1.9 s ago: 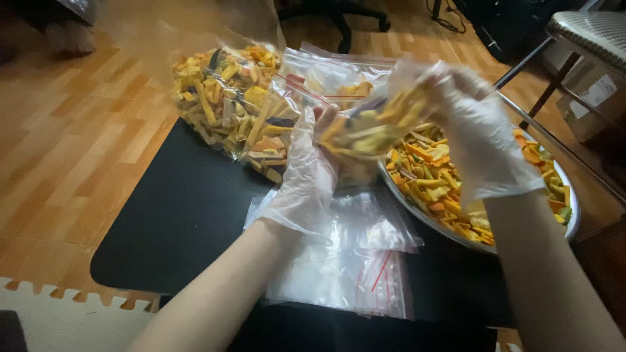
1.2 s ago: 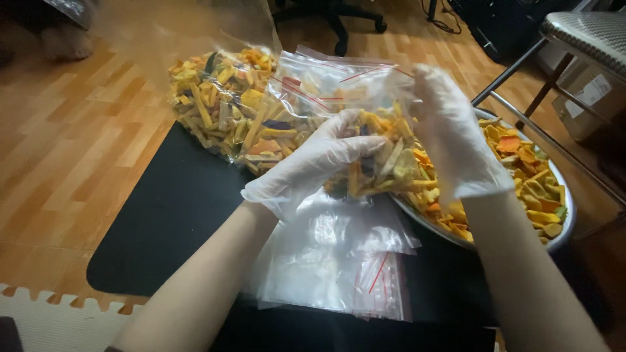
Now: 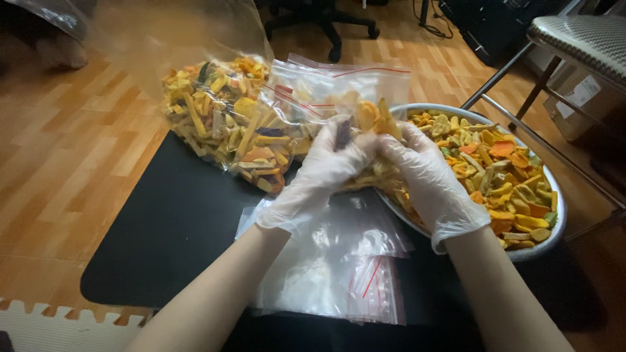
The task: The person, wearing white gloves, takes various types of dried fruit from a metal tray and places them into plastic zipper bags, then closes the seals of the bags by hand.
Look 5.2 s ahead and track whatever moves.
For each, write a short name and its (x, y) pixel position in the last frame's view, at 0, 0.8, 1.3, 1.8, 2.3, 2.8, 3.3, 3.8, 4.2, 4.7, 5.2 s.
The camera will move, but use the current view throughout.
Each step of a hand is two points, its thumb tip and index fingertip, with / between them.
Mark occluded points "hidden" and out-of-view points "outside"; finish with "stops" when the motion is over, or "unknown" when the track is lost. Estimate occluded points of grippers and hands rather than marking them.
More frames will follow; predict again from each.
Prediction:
zipper bag of dried fruit with a purple piece: (367, 132) (364, 136) (369, 148) (364, 146) (358, 154) (351, 152) stops
left hand: (381, 130)/(365, 121) (388, 121)/(377, 111) (392, 146)/(378, 129) (358, 103)/(363, 102) (371, 109)/(359, 94) (373, 110)/(379, 96) (379, 105)/(388, 99) (376, 109)/(387, 101) (373, 109)/(385, 104) (373, 110)/(385, 102) (379, 111)/(387, 103)
right hand: (373, 131)/(372, 120) (367, 140)/(369, 125) (390, 125)/(387, 119) (398, 107)/(394, 108) (387, 100)/(384, 104) (387, 104)/(385, 105) (383, 108)/(385, 103) (379, 108)/(380, 107) (376, 110)/(379, 108) (372, 109)/(376, 107) (370, 112)/(373, 110)

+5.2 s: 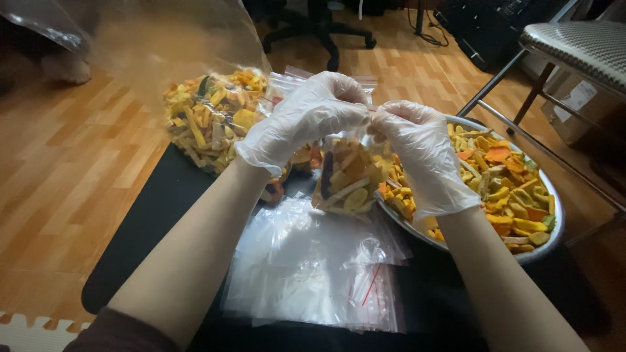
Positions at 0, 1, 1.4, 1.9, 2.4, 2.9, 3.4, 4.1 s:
zipper bag of dried fruit with a purple piece: (345, 161) (349, 159) (347, 159) (347, 159) (348, 158) (350, 159) (348, 160) (335, 143)
left hand: (372, 120)/(379, 112) (340, 111)/(345, 107) (357, 114)/(363, 111) (353, 115)/(367, 108) (367, 114)/(371, 110) (371, 120)/(378, 114) (380, 117)/(386, 108) (348, 134)/(348, 109)
right hand: (364, 121)/(367, 119) (374, 120)/(374, 118) (365, 121)/(368, 122) (370, 118)/(372, 123) (373, 122)/(372, 120) (383, 117)/(380, 116) (377, 114)/(380, 116) (362, 87)/(363, 83)

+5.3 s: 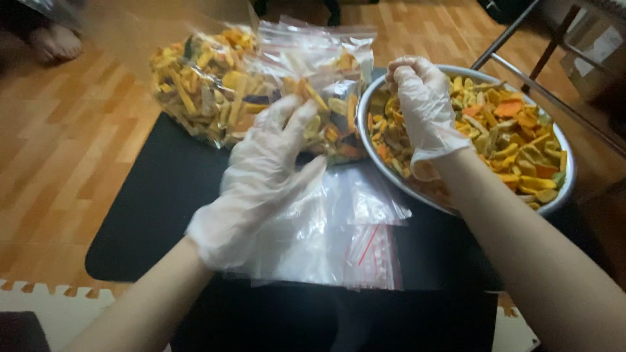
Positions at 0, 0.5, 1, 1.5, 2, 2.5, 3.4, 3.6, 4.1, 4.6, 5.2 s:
clear zipper bag with red seal: (333, 198) (333, 198) (330, 204) (322, 206) (314, 132) (330, 109) (325, 93) stops
left hand: (322, 163)/(313, 106) (324, 206)/(315, 178) (339, 214)/(333, 188) (335, 204)/(335, 190) (319, 104)/(333, 94) (318, 83)/(320, 67) (371, 85)/(366, 76) (372, 87)/(369, 72) (382, 79)/(376, 76) (374, 72)/(372, 80) (377, 92)/(380, 93)
right hand: (400, 71)/(390, 66) (366, 96)/(358, 89) (366, 101)/(360, 96) (371, 108)/(364, 102) (370, 82)/(363, 90) (376, 96)/(375, 80) (374, 77)/(377, 76) (375, 75)/(377, 80) (369, 84)/(375, 82) (372, 77)/(376, 79) (367, 83)/(369, 84)

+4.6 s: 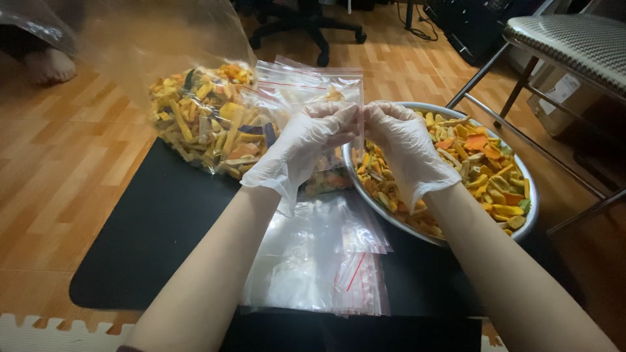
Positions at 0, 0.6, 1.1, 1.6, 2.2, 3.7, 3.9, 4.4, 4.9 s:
clear zipper bag with red seal: (318, 119) (317, 119) (314, 114) (315, 96) (339, 103) (344, 125) (338, 123) (314, 125) (315, 129)
left hand: (361, 103)/(358, 109) (363, 121)/(366, 122) (350, 129)/(339, 137) (354, 124)/(363, 123) (373, 131)/(364, 137) (340, 93)/(339, 115) (348, 106)/(340, 116) (342, 142)/(335, 122) (355, 152)/(343, 114)
right hand: (358, 107)/(363, 109) (354, 113)/(355, 113) (353, 117)/(358, 109) (406, 76)/(344, 113) (413, 72)/(330, 85) (385, 68)/(324, 100) (382, 66)/(334, 94) (405, 104)/(405, 113) (367, 175)/(371, 132)

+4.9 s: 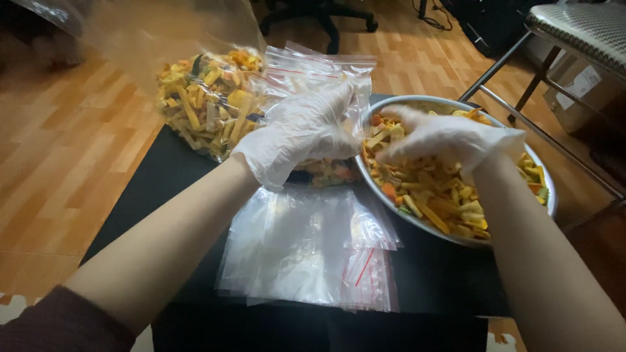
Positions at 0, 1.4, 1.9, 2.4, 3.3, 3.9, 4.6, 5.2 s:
clear zipper bag with red seal: (328, 117) (356, 143) (361, 147) (354, 143) (357, 144) (351, 150) stops
handful of dried fruit sticks and chips: hidden (411, 105) (409, 107) (417, 123) hidden hidden hidden hidden
small pinch of dried fruit chips: hidden hidden hidden hidden hidden hidden (405, 157) (422, 101)
left hand: (370, 143)/(358, 103) (400, 151)/(374, 115) (402, 151)/(374, 114) (389, 146)/(377, 118) (380, 129)/(370, 117) (393, 115)/(381, 118) (381, 100)/(378, 117) (385, 109)/(382, 118)
right hand: (379, 168)/(384, 123) (403, 70)/(409, 87) (423, 72)/(403, 78) (436, 92)/(416, 107) (426, 84)/(374, 113) (395, 105)/(390, 104) (402, 163)/(402, 163) (428, 87)/(429, 73)

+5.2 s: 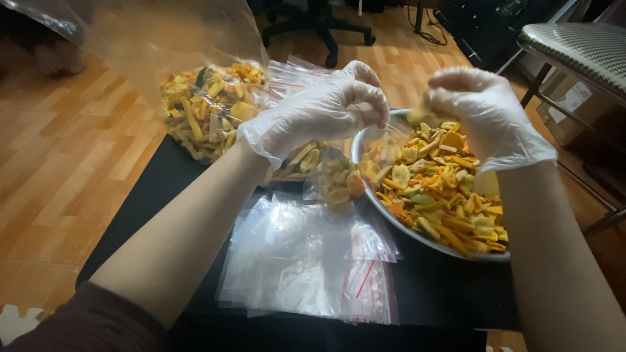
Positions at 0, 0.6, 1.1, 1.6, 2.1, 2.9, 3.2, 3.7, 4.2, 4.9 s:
small pinch of dried fruit chips: hidden (399, 176) (396, 182) (401, 105) hidden hidden hidden hidden hidden hidden
small pinch of dried fruit chips: hidden hidden hidden hidden hidden (409, 117) (383, 132) hidden hidden hidden
left hand: (385, 122)/(382, 131) (384, 124)/(383, 130) (383, 121)/(382, 129) (383, 117)/(381, 127) (386, 127)/(383, 130) (377, 121)/(376, 127) (390, 117)/(386, 122) (380, 112)/(383, 116) (374, 106)/(376, 113) (374, 103)/(371, 112)
right hand: (426, 102)/(427, 88) (397, 182)/(416, 181) (399, 193)/(390, 179) (402, 105)/(401, 92) (396, 122)/(389, 120) (421, 99)/(412, 104) (399, 103)/(390, 96) (403, 132)/(398, 131) (374, 158)/(379, 158) (393, 147)/(389, 138)

